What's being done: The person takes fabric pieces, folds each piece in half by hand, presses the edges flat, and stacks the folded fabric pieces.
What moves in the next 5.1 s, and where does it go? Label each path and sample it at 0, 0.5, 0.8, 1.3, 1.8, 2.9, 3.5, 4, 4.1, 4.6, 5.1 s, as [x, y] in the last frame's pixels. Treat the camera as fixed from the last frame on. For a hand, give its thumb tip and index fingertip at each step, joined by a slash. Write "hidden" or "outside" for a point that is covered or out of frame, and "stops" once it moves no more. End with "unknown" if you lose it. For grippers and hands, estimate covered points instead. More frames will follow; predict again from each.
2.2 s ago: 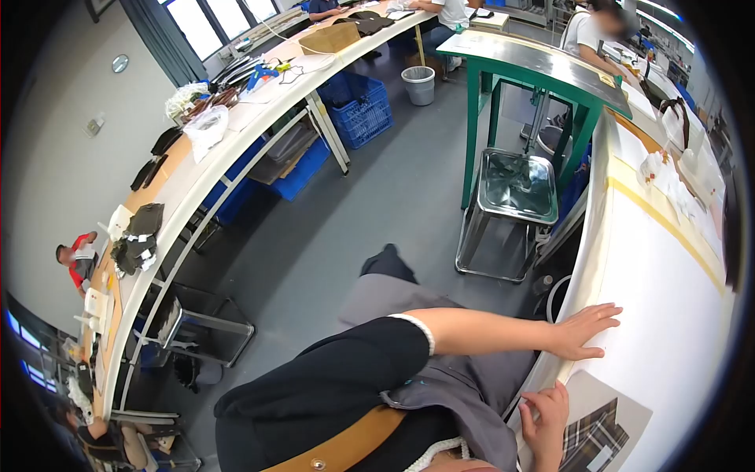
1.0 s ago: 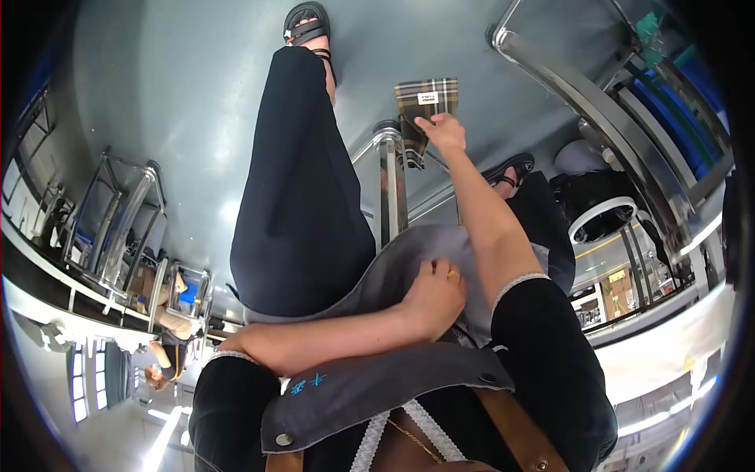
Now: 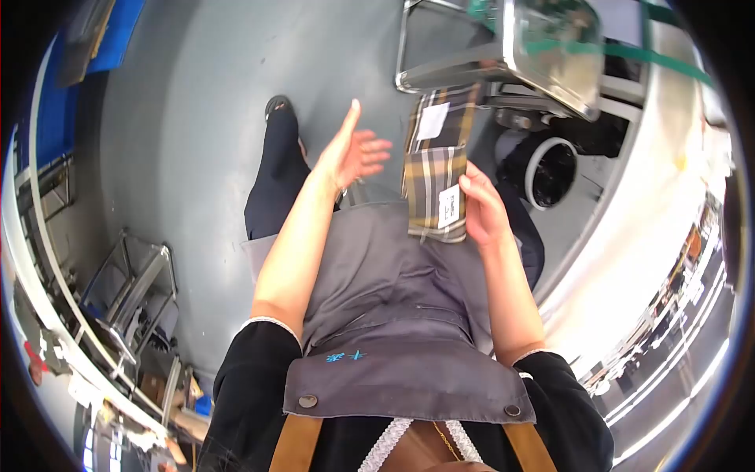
plaid fabric piece with brand label: [435, 195] [475, 408] [485, 444] [509, 407] [513, 422] [524, 419] [508, 425] [499, 416] [500, 415] [513, 408] [513, 389]
plaid fabric piece with white patch: [441, 118] [514, 381] [543, 452] [611, 337] stops
plaid fabric piece with white patch: [557, 385] [557, 385] [557, 385] [557, 385] [557, 385] [557, 385] [557, 385] [567, 384] [581, 374] [590, 369] [590, 369]
plaid fabric piece with white patch: [555, 388] [555, 388] [555, 388] [555, 388] [555, 388] [555, 388] [555, 388] [583, 381] [591, 372] [578, 373] [578, 373]
left hand: [354, 102]/[375, 136] [528, 400]/[540, 383] [571, 454]/[578, 442] [633, 343]/[635, 323] [529, 426]/[532, 440] [543, 426]/[540, 421] [529, 429]/[528, 422] [540, 396]/[549, 391] [553, 385]/[562, 380] [519, 404]/[526, 414] [530, 409]/[535, 406]
right hand: [462, 178]/[441, 160] [491, 416]/[480, 390] [494, 452]/[495, 436] [511, 420]/[516, 412] [522, 421]/[528, 411] [507, 435]/[508, 439] [493, 451]/[506, 456] [505, 423]/[512, 423] [507, 422]/[513, 421] [520, 415]/[523, 413] [495, 429]/[505, 426]

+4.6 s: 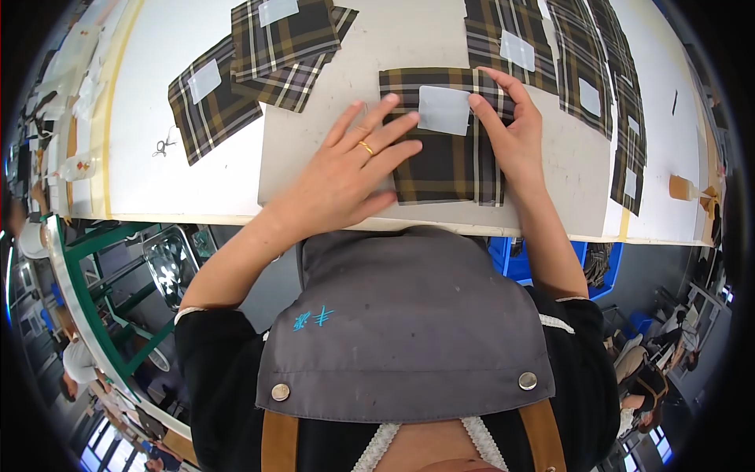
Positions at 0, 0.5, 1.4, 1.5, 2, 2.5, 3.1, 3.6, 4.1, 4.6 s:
plaid fabric piece with brand label: [446, 137] [410, 144] [436, 132] [439, 134] [439, 131] [432, 124] [420, 133] [411, 131] stops
left hand: [389, 190]/[416, 150] [370, 192]/[356, 189] [430, 159]/[425, 152] [421, 142]/[417, 137] [429, 145]/[421, 142] [428, 155]/[422, 151] [413, 159]/[395, 89] [368, 155]/[349, 125] [363, 138]/[366, 119] [364, 138]/[365, 117]
right hand: [470, 98]/[478, 72] [468, 205]/[473, 165] [466, 168]/[470, 161] [469, 168]/[472, 163] [461, 165]/[471, 146] [448, 154]/[455, 147] [469, 168]/[480, 160] [471, 139]/[488, 120] [464, 130]/[461, 115] [463, 130]/[458, 115]

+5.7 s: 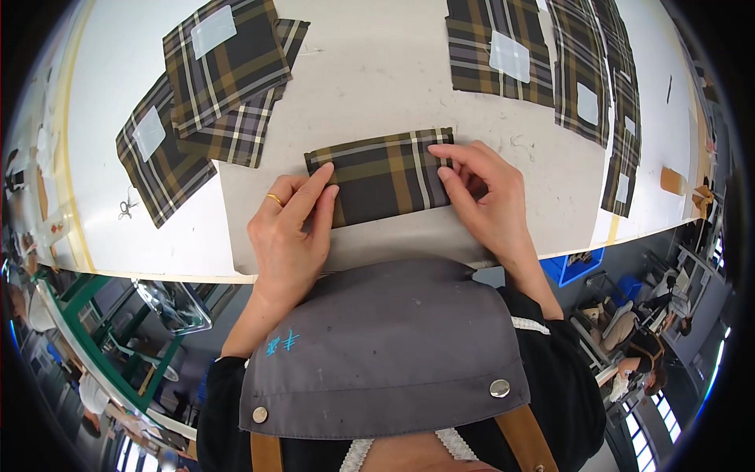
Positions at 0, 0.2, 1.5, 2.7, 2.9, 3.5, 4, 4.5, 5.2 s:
plaid fabric piece with brand label: [383, 177] [385, 177] [381, 173] [508, 187] stops
plaid fabric piece with white patch: [226, 61] [226, 61] [226, 61] [226, 61] [226, 61] [185, 76] [159, 50] [360, 133] [365, 225]
left hand: [328, 189]/[329, 166] [331, 192]/[328, 169] [363, 216]/[346, 148] [285, 180]/[235, 150] [285, 181]/[231, 153] [283, 182]/[226, 153] [283, 184]/[223, 157] [280, 183]/[205, 154] [324, 267]/[316, 256]
right hand: [446, 173]/[436, 153] [441, 179]/[433, 154] [382, 246]/[411, 143] [529, 228]/[539, 221] [438, 143]/[430, 121] [215, 97]/[208, 73] [221, 6]/[217, 4] [456, 148]/[450, 139] [422, 287]/[425, 233]

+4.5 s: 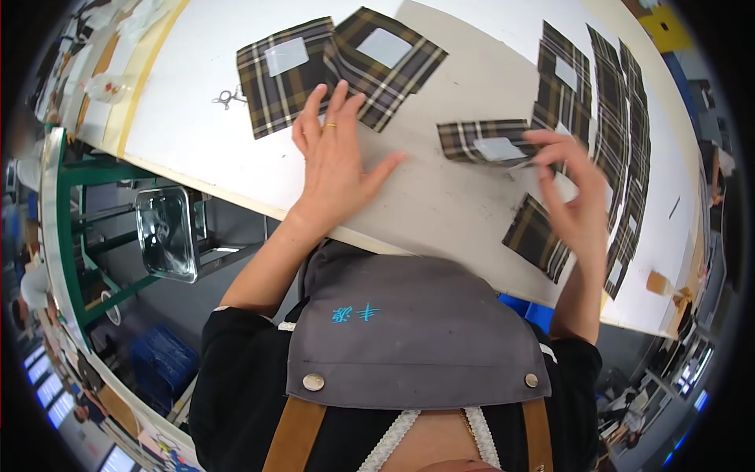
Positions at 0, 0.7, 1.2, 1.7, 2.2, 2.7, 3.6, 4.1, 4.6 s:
plaid fabric piece with white patch: [490, 142] [455, 209] [465, 204] [463, 221] [465, 215] [465, 215] [466, 207] stops
left hand: [397, 156]/[362, 98] [412, 231]/[412, 218] [430, 197]/[425, 184] [431, 225]/[429, 203] [423, 214]/[430, 158] [422, 209]/[418, 200] [423, 192]/[435, 180] [422, 189]/[438, 174] [423, 190]/[435, 171]
right hand: [542, 171]/[543, 163] [474, 277]/[495, 231] [508, 276]/[527, 217] [505, 250]/[526, 230] [506, 240]/[522, 226] [507, 237]/[519, 222] [505, 233]/[505, 215] stops

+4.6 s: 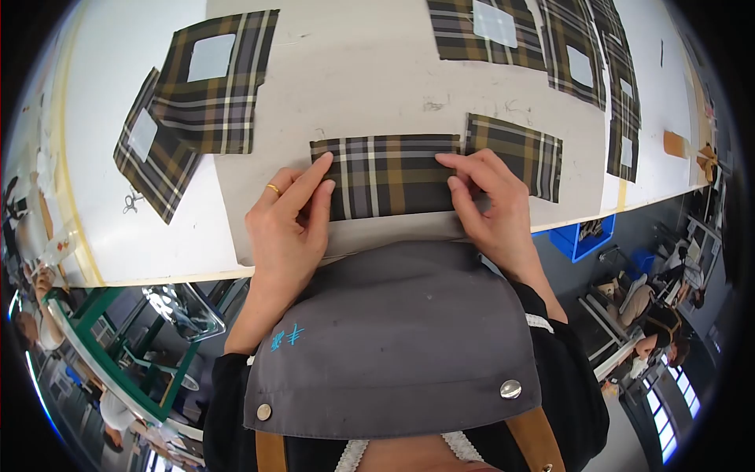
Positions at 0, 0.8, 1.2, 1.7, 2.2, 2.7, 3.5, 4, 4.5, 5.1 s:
plaid fabric piece with white patch: [153, 151] [153, 151] [153, 151] [153, 151] [153, 151] [153, 151] [153, 151] [187, 172] [221, 136] [182, 158]
plaid fabric piece with white patch: [387, 176] [387, 176] [383, 177] [384, 181] [389, 180] [371, 170] [497, 150] [514, 154] stops
plaid fabric piece with white patch: [216, 83] [216, 83] [216, 83] [216, 83] [216, 83] [216, 83] [259, 77] [279, 110] [370, 99] [351, 158]
left hand: [324, 185]/[327, 157] [326, 186]/[329, 158] [331, 197]/[327, 159] [315, 223]/[308, 158] [365, 207]/[354, 137] [312, 199]/[277, 143] [264, 137]/[256, 133] [301, 194]/[257, 152] [209, 161]/[156, 135] [196, 210]/[168, 162]
right hand: [456, 181]/[444, 157] [455, 180]/[442, 154] [440, 202]/[446, 157] [472, 218]/[461, 165] [396, 244]/[425, 139] [424, 203]/[425, 194] [546, 187]/[550, 183] [314, 149]/[282, 139] [422, 123]/[393, 112] [425, 173]/[375, 179]

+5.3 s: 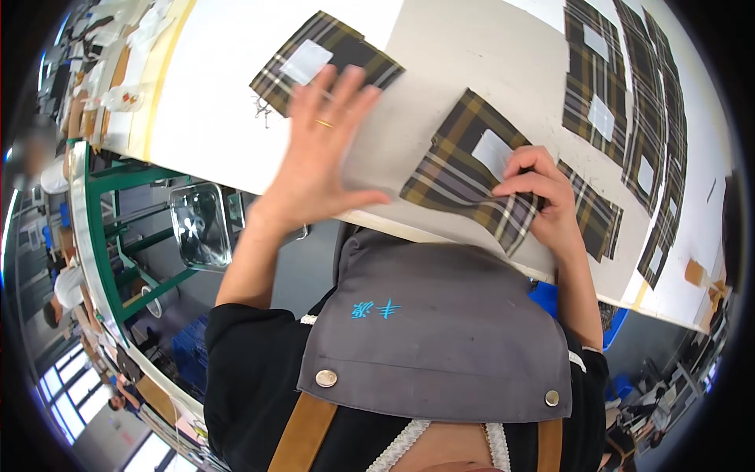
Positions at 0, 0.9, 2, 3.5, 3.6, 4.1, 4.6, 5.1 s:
plaid fabric piece with white patch: [474, 169] [482, 168] [481, 149] stops
left hand: [382, 196]/[380, 91] [441, 185]/[432, 169] [433, 170]/[428, 156] [435, 141]/[439, 125] [433, 140]/[438, 123] [430, 138]/[438, 121] stops
right hand: [520, 204]/[498, 190] [525, 225]/[534, 213] [534, 179]/[553, 167] [528, 160]/[525, 143] stops

